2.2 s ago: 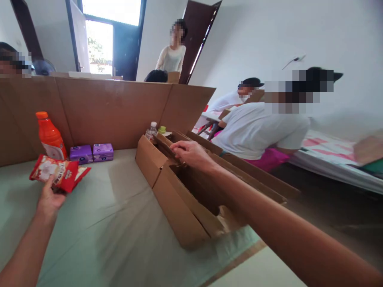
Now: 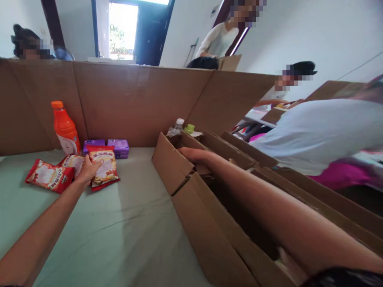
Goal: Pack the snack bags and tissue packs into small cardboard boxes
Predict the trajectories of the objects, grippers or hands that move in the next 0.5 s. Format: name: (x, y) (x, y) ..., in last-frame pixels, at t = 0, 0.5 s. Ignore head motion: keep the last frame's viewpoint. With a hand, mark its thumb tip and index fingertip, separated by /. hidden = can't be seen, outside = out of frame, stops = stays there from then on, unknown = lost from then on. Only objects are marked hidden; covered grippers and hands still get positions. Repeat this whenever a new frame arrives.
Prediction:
red snack bag: (134, 157) (107, 166)
right hand: (167, 148)/(169, 147) (175, 150)/(180, 147)

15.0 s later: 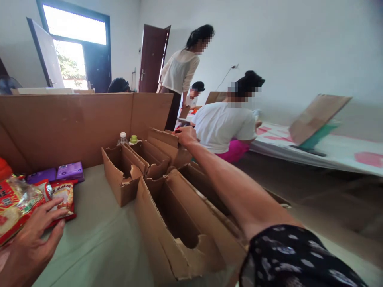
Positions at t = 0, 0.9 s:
left hand: (62, 223)/(69, 213) (24, 261)/(28, 212)
right hand: (170, 131)/(173, 131) (98, 142)/(103, 141)

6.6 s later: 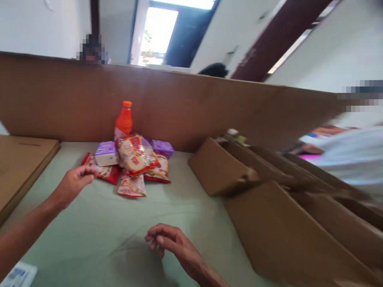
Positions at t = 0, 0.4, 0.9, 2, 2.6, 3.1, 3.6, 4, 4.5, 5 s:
large clear and red rice cracker bag: (136, 154) (136, 154) (136, 154) (136, 154) (134, 151) (136, 153) (231, 101) (185, 203) (213, 208) (169, 224)
small open cardboard box with torn end: (293, 235) (293, 235) (252, 242) (147, 216) (142, 222) (154, 214) (165, 217) (182, 236) (185, 232) (190, 220)
left hand: (96, 174)/(96, 173) (134, 191)/(144, 184) (137, 200)/(133, 178) (137, 247)/(109, 209) (135, 230)/(129, 209) (131, 242)/(115, 212) (135, 252)/(107, 211) (145, 242)/(158, 242) (148, 238)/(157, 239) (144, 241)/(156, 244)
right hand: (155, 235)/(148, 235) (333, 263)/(330, 248) outside (190, 213)/(171, 209) (144, 154)/(145, 152) (141, 151)/(142, 153) (220, 128)/(216, 124) (221, 204)/(221, 220) (247, 205)/(251, 223) (194, 227)/(183, 225)

